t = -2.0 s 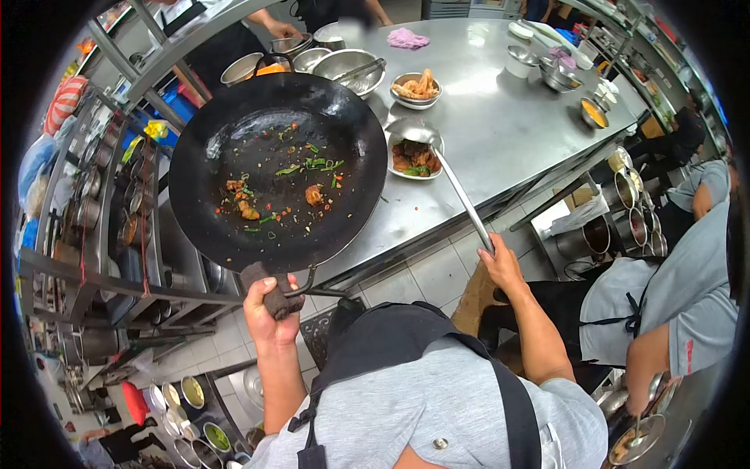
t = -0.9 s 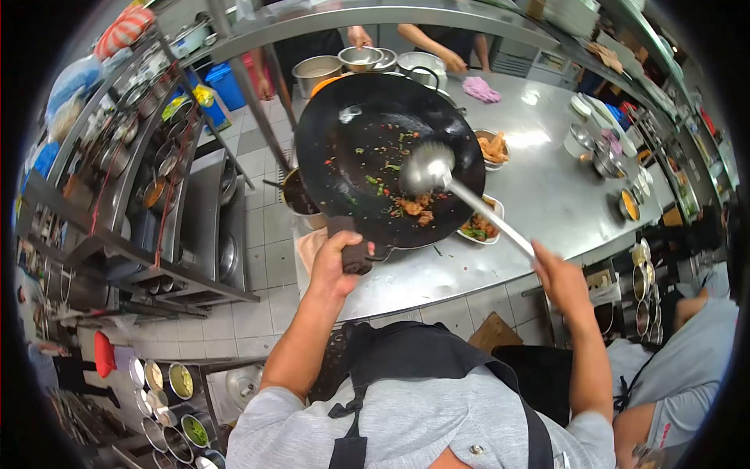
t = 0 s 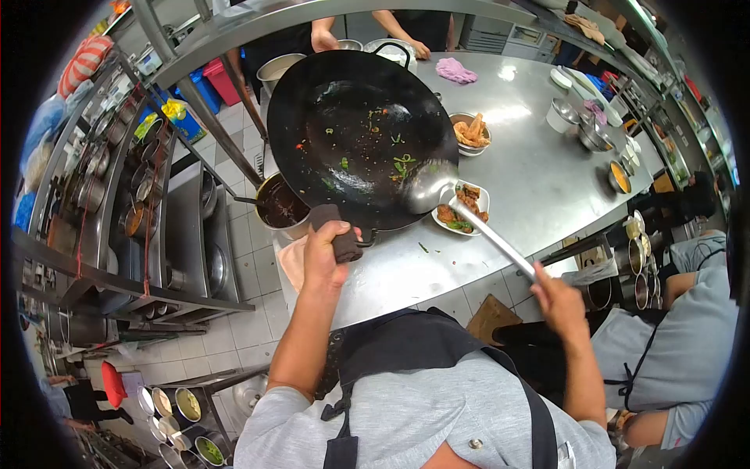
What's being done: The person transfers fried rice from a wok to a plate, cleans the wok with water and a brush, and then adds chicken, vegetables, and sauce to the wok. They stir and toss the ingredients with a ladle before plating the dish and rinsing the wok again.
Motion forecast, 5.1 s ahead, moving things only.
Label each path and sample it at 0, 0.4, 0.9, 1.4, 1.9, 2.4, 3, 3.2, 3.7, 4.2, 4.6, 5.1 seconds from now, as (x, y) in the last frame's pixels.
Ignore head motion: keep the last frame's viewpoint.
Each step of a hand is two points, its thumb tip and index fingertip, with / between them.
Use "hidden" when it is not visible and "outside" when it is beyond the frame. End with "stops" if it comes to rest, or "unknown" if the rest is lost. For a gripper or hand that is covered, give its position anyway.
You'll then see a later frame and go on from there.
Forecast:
large black wok: (362, 140) (368, 134) (374, 137) (370, 134) (363, 144) (319, 208) outside outside outside stops
long steel ladle with wooden grip: (483, 229) (481, 223) (513, 249) (508, 245) (511, 252) (445, 198) (284, 279) (275, 361) hidden outside hidden hidden
folded dark brown cloth: (336, 233) (350, 226) (351, 220) (349, 221) (331, 236) (310, 363) outside outside outside outside outside outside
left hand: (340, 224)/(341, 220) (355, 218)/(348, 209) (356, 212)/(347, 201) (355, 211)/(347, 204) (336, 226)/(332, 221) (311, 359)/(319, 344) outside outside outside outside outside outside
right hand: (534, 291)/(536, 263) (517, 285)/(522, 261) (545, 323)/(554, 298) (540, 317)/(548, 292) (512, 339)/(519, 319) (461, 299)/(468, 296) (395, 283)/(388, 275) (379, 329)/(371, 321) outside outside outside unknown

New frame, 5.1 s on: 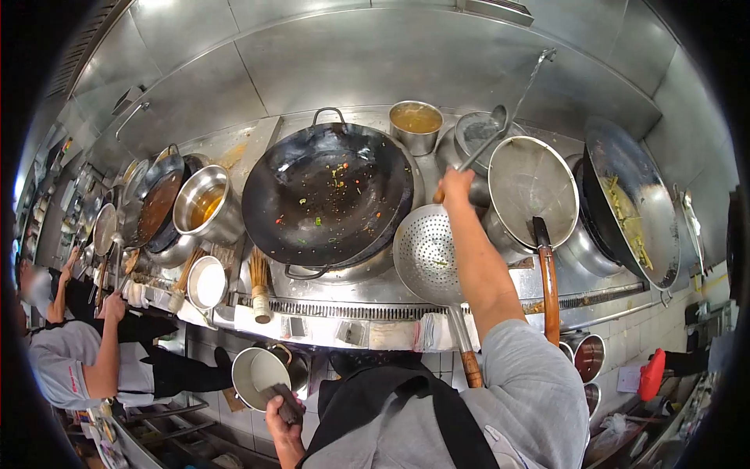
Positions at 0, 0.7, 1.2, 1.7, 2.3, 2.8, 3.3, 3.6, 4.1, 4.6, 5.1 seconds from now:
long steel ladle with wooden grip: (480, 149) (391, 176) (371, 262) (547, 113) (506, 126) (477, 124) (470, 144) (474, 146) (361, 246) (454, 173) (477, 146)
folded dark brown cloth: (282, 402) (314, 290) stops
left hand: (277, 398)/(284, 389) (318, 308)/(316, 265) (316, 308)/(311, 264) (323, 305)/(312, 265) (324, 303)/(313, 263) (320, 306)/(308, 265) (321, 306)/(309, 265) (318, 308)/(307, 267) (319, 308)/(311, 266) (323, 307)/(314, 263) (324, 304)/(311, 264)
right hand: (449, 167)/(462, 167) (418, 200)/(397, 194) (371, 363)/(385, 334) (524, 133)/(537, 130) (474, 143)/(490, 143) (476, 107)/(482, 108) (468, 130)/(471, 131) (478, 135)/(480, 142) (403, 311)/(376, 284) (439, 226)/(454, 209) (477, 132)/(482, 135)

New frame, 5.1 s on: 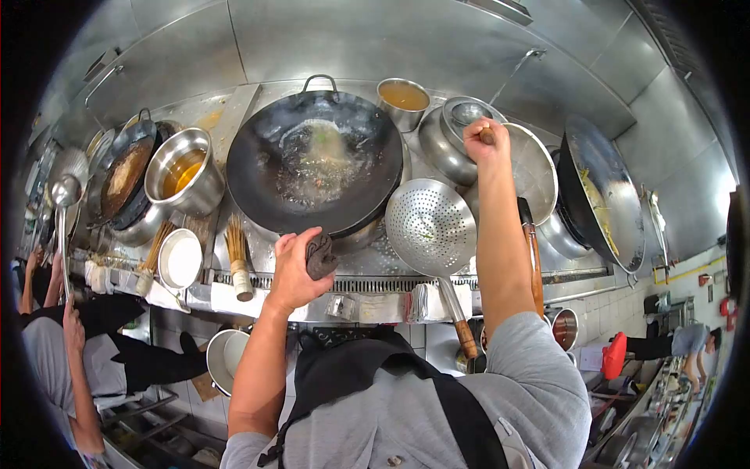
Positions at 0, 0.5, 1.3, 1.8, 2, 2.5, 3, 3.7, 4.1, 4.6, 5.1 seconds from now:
long steel ladle with wooden grip: (480, 127) (375, 183) (238, 241) (228, 252) (235, 250) (255, 243) (249, 253) (263, 242) (278, 243) (442, 269) (423, 286)
folded dark brown cloth: (320, 257) (300, 243) (231, 278) (188, 280) (197, 277) (222, 278) (267, 309) (276, 284) (266, 302) (457, 292) (388, 289)
bamboo wok brush: (238, 258) (238, 258) (238, 258) (409, 261) (319, 160) (314, 160) (374, 118) (331, 152) (424, 173) (504, 215) (458, 186)
left hand: (329, 274)/(318, 230) (317, 262)/(302, 218) (213, 267)/(245, 249) (170, 275)/(196, 250) (181, 271)/(200, 252) (211, 269)/(235, 255) (271, 336)/(273, 280) (273, 312)/(284, 263) (269, 333)/(281, 270) (469, 300)/(462, 272) (385, 310)/(397, 266)
right hand: (482, 114)/(487, 118) (420, 237)/(378, 218) (222, 289)/(229, 277) (403, 284)/(411, 255) (320, 219)/(315, 170) (324, 183)/(319, 165) (384, 133)/(380, 110) (374, 172)/(362, 154) (445, 212)/(451, 179) (531, 248)/(513, 233) (472, 216)/(478, 204)

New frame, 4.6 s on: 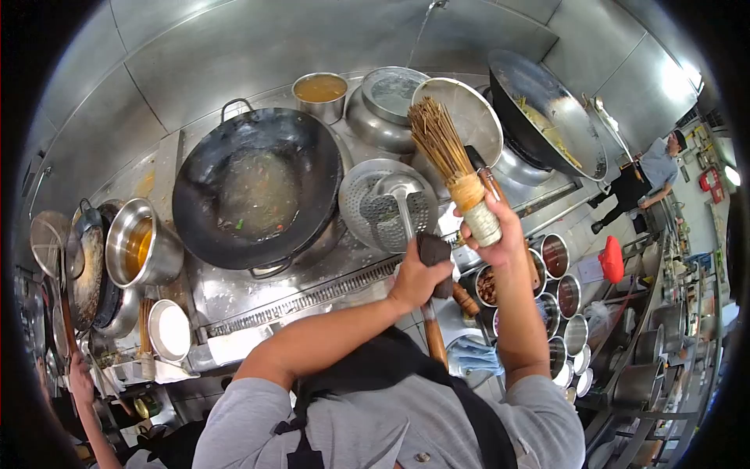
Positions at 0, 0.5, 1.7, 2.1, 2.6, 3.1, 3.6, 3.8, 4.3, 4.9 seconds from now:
large black wok: (258, 189) (258, 189) (240, 194) (237, 197) (229, 197) (232, 196) (237, 203) (233, 207) (260, 193) (278, 202)
long steel ladle with wooden grip: (412, 244) (418, 264) stops
folded dark brown cloth: (435, 260) (367, 284) (283, 282) (282, 282) (280, 282) (283, 278) (285, 280) (265, 325) (261, 282) (280, 295)
bamboo wok brush: (455, 170) (395, 157) (283, 209) (213, 191) (251, 164) (205, 176) (383, 56) (391, 144) (357, 277) (357, 292)
left hand: (450, 264)/(434, 240) (373, 305)/(368, 258) (296, 296)/(271, 254) (295, 296)/(270, 255) (293, 296)/(270, 254) (296, 297)/(270, 253) (296, 294)/(271, 260) (269, 323)/(270, 300) (244, 258)/(261, 260) (271, 278)/(276, 276)
right hand: (492, 194)/(469, 185) (422, 182)/(425, 168) (299, 204)/(296, 194) (221, 199)/(223, 189) (262, 167)/(264, 158) (210, 183)/(216, 177) (397, 72)/(406, 64) (417, 183)/(424, 156) (379, 318)/(383, 287) (377, 322)/(379, 295)

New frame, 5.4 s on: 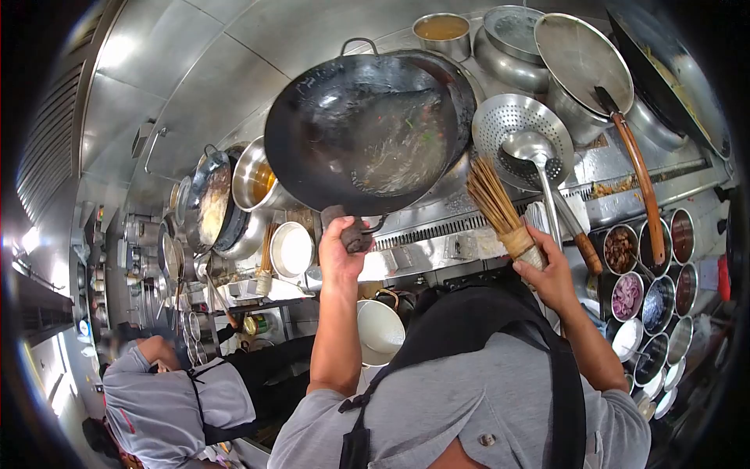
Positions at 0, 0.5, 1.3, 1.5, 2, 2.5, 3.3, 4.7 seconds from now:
large black wok: (361, 135) (361, 126) (368, 110) (380, 100) (390, 127) (381, 133) (336, 105) (336, 120)
folded dark brown cloth: (348, 230) (345, 231) (339, 226) (362, 237) (347, 225) (373, 220) (397, 202) (406, 197)
bamboo wok brush: (505, 215) (452, 213) (429, 166) (405, 169) (425, 139) (471, 213) (367, 6) (336, 161)
left hand: (347, 218)/(349, 216) (348, 222)/(339, 211) (351, 220)/(332, 205) (379, 230)/(344, 209) (347, 211)/(348, 208) (367, 203)/(370, 202) (410, 221)/(383, 170) (416, 213)/(393, 168)
right hand: (517, 267)/(526, 228) (479, 270)/(481, 224) (447, 204)/(445, 169) (426, 204)/(425, 169) (440, 197)/(450, 145) (468, 265)/(493, 225) (391, 16)/(403, 17) (382, 166)/(370, 152)

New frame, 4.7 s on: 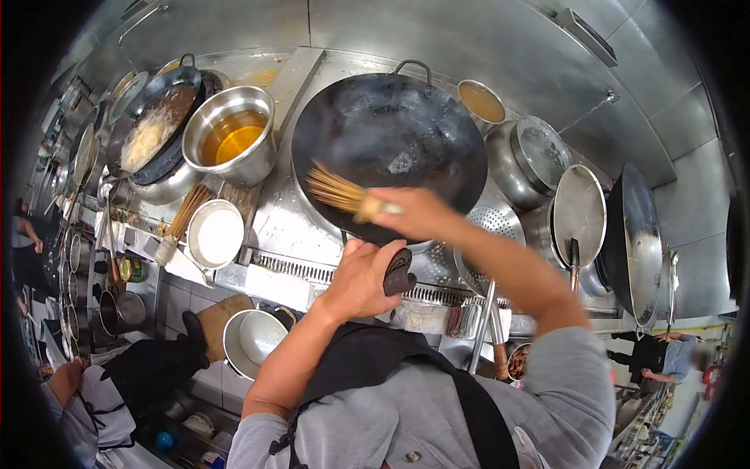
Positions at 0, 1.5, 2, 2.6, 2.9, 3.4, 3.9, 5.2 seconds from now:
large black wok: (389, 159) (392, 162) (395, 168) (381, 172) (358, 179) (358, 179) (357, 183) (328, 444)
folded dark brown cloth: (398, 272) (404, 276) (402, 275) (393, 284) (296, 336) (252, 352) (376, 287) (323, 465)
bamboo wok brush: (352, 197) (429, 117) (509, 81) (472, 86) (340, 203) (277, 244) stops
left hand: (397, 289)/(403, 239) (402, 294)/(411, 247) (399, 294)/(406, 246) (395, 307)/(392, 257) (303, 343)/(304, 306) (251, 357)/(262, 329) (371, 313)/(381, 259) outside/(316, 450)
right hand: (380, 218)/(374, 196) (431, 140)/(439, 135) (514, 94)/(521, 90) (479, 100)/(479, 94) (357, 238)/(356, 205) (282, 301)/(281, 273) (422, 405)/(426, 403) (416, 397)/(416, 399)

